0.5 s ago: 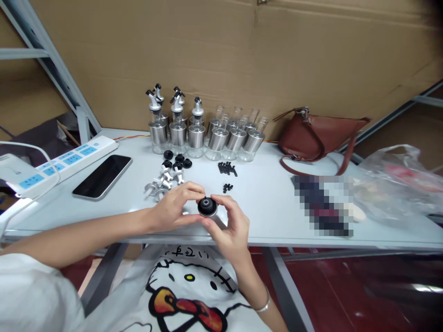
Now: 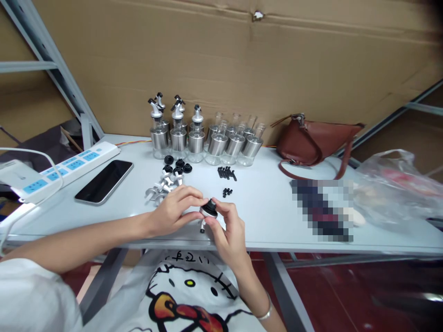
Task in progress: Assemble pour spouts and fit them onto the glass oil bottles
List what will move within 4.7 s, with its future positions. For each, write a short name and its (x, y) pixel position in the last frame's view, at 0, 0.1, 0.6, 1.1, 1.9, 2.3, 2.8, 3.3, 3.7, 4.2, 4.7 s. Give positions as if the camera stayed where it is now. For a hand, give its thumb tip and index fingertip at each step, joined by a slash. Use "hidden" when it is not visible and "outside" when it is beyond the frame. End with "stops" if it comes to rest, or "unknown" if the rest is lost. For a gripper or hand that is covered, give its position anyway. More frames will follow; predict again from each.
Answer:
silver pour spout with black stopper: (208, 212) (208, 214) (209, 207) (206, 215) (200, 206) (201, 202) (201, 201) (205, 203) (205, 206) (205, 205) (202, 202)
black spout lever: hidden hidden hidden hidden hidden hidden (247, 191) (224, 193) (217, 197) (215, 195) (209, 193)
left hand: (202, 216)/(207, 206) (203, 219)/(203, 209) (201, 210)/(205, 208) (207, 227)/(213, 211) (206, 216)/(208, 212) (204, 212)/(209, 203) (205, 212)/(205, 206) (205, 213)/(206, 186) (204, 216)/(213, 185) stops
right hand: (208, 215)/(209, 204) (211, 213)/(207, 207) (210, 212)/(211, 202) (214, 210)/(206, 211) (221, 195)/(232, 180) (225, 191)/(233, 181) (249, 197)/(244, 197) (226, 198)/(227, 194) (221, 201)/(221, 198) (216, 203)/(215, 199) (202, 212)/(205, 196)

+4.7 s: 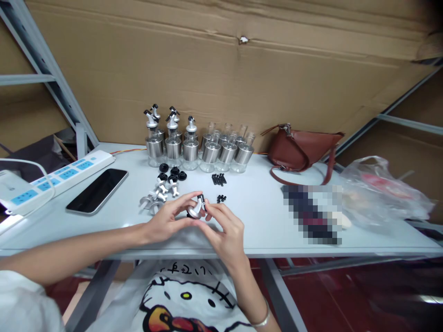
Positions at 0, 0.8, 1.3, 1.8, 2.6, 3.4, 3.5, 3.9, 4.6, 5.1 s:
silver pour spout with black stopper: (195, 209) (220, 205) (214, 206) (218, 206) (218, 206) (239, 190) (230, 190) (216, 192) (216, 201) (215, 204)
black spout lever: (202, 200) (230, 194) (223, 195) (229, 197) (229, 197) (254, 172) (243, 168) (221, 173) (221, 185) (221, 189)
glass oil bottle with steel sleeve: hidden hidden hidden (191, 42) (191, 145) (204, 224) (204, 225) (203, 227) (207, 231) (208, 233)
left hand: (197, 221)/(204, 194) (200, 110)/(201, 100) (207, 131)/(199, 127) outside (200, 115)/(193, 117) (228, 215)/(216, 191) (226, 225)/(217, 192) (218, 228)/(212, 185) (211, 225)/(216, 197) (210, 226)/(213, 201)
right hand: (196, 220)/(199, 204) (223, 213)/(226, 200) (214, 212)/(208, 206) (218, 214)/(215, 207) (220, 214)/(215, 206) (232, 209)/(244, 184) (225, 212)/(236, 181) (207, 215)/(207, 188) (216, 215)/(208, 202) (201, 225)/(207, 205)

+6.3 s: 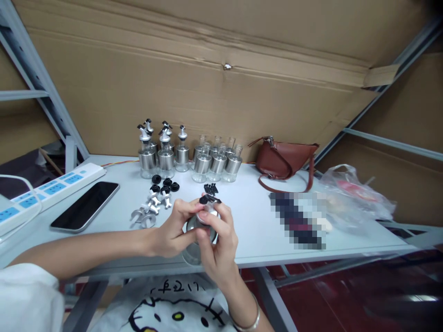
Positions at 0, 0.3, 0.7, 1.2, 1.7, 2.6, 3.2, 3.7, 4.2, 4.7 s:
silver pour spout with black stopper: (206, 211) (199, 177) (181, 130) stops
black spout lever: (210, 199) (201, 165) (180, 122) hidden hidden hidden hidden hidden hidden hidden
glass oil bottle with steel sleeve: (197, 242) (194, 208) (182, 158) hidden hidden hidden hidden hidden hidden hidden
silver pour spout body: hidden hidden hidden hidden hidden hidden (193, 220) (196, 224) (196, 229) (196, 230)
left hand: (201, 231)/(205, 216) (198, 193)/(193, 177) (187, 141)/(178, 132) (189, 152)/(183, 143) (187, 155)/(184, 143) (162, 202)/(167, 201) (191, 226)/(182, 228) (196, 247)/(200, 231) (196, 250)/(204, 237) (196, 250)/(205, 236)
right hand: (203, 229)/(198, 215) (231, 229)/(237, 213) (224, 225)/(219, 221) (220, 226)/(214, 223) (219, 225)/(214, 222) (222, 226)/(219, 222) (202, 223)/(200, 225) (206, 221)/(200, 222) (205, 223)/(199, 224) (207, 221)/(202, 228)

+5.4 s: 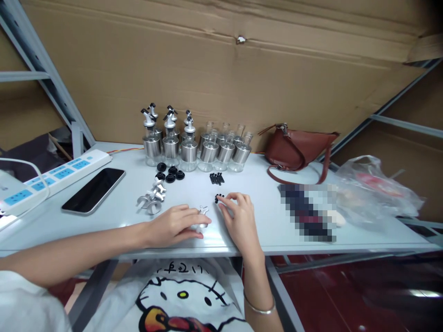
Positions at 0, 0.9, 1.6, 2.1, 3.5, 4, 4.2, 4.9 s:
silver pour spout body: (203, 217) (201, 219) (197, 209) (202, 214) (198, 215) (196, 217) (197, 219) (207, 199)
small black spout tip: (217, 199) hidden hidden (217, 203) (208, 207) (206, 210) (207, 212) (217, 208)
left hand: (203, 236)/(210, 224) (204, 236)/(212, 225) (198, 219)/(205, 208) (201, 230)/(209, 222) (192, 225)/(198, 222) (190, 225)/(194, 223) (192, 228)/(197, 225) (171, 170)/(174, 168)
right hand: (222, 203)/(215, 197) (208, 215)/(201, 223) (203, 216)/(199, 217) (219, 208)/(212, 196) (212, 212)/(209, 210) (209, 212)/(206, 215) (206, 214)/(206, 210) (214, 210)/(211, 207)

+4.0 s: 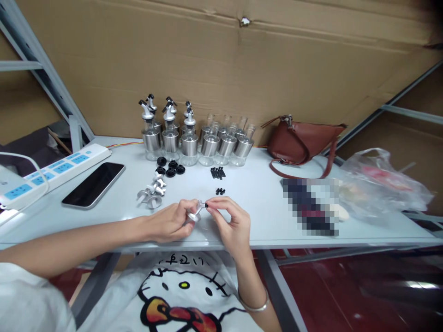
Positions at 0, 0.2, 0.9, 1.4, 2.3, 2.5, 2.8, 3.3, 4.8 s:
silver pour spout body: (197, 211) (197, 213) (207, 194) (214, 194) (210, 201) (209, 202) (205, 203) (202, 204) (204, 209)
small black spout tip: (206, 205) (208, 206) (217, 202) (225, 203) hidden hidden hidden hidden hidden
black ribbed stopper: hidden hidden (165, 165) (168, 167) (195, 201) (194, 201) (198, 200) (194, 199) (194, 209)
left hand: (190, 220)/(194, 218) (192, 222)/(197, 220) (170, 164)/(174, 162) (177, 172)/(180, 152) (194, 207)/(192, 203) (193, 205)/(195, 202) (189, 202)/(197, 202) (193, 203)/(196, 197) (193, 211)/(197, 209)
right hand: (209, 207)/(206, 210) (206, 208)/(206, 204) (215, 204)/(211, 201) (222, 205)/(220, 199) (219, 204)/(210, 196) (213, 206)/(207, 204) (208, 207)/(202, 208) (206, 211)/(200, 210) (206, 208)/(202, 215)

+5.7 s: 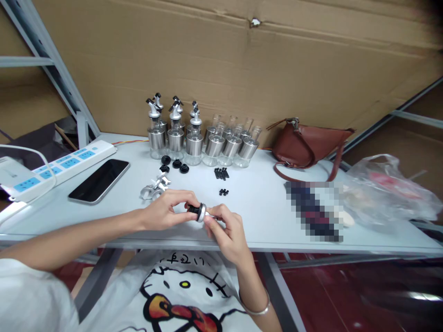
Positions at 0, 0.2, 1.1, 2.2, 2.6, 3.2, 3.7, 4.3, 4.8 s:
silver pour spout body: (204, 214) (204, 215) (202, 224) (202, 214) (202, 213) (200, 216) (200, 219) (204, 212) (198, 203)
small black spout tip: hidden hidden hidden hidden (194, 224) (194, 230) (196, 236) (209, 226) (201, 192)
black ribbed stopper: (195, 211) (195, 214) (194, 222) (205, 205) (203, 204) (203, 205) (201, 208) (200, 203) (196, 211)
left hand: (198, 215)/(196, 214) (199, 218)/(198, 220) (200, 228)/(195, 232) (201, 219)/(204, 207) (202, 219)/(208, 200) (200, 218)/(205, 204) (198, 220)/(198, 211) (198, 221)/(212, 197) (201, 213)/(194, 202)
right hand: (206, 216)/(206, 223) (205, 214)/(209, 222) (205, 219)/(211, 232) (203, 211)/(201, 211) (205, 214)/(206, 200) (204, 216)/(204, 203) (203, 218)/(201, 207) (210, 209)/(202, 205) (213, 192)/(217, 183)

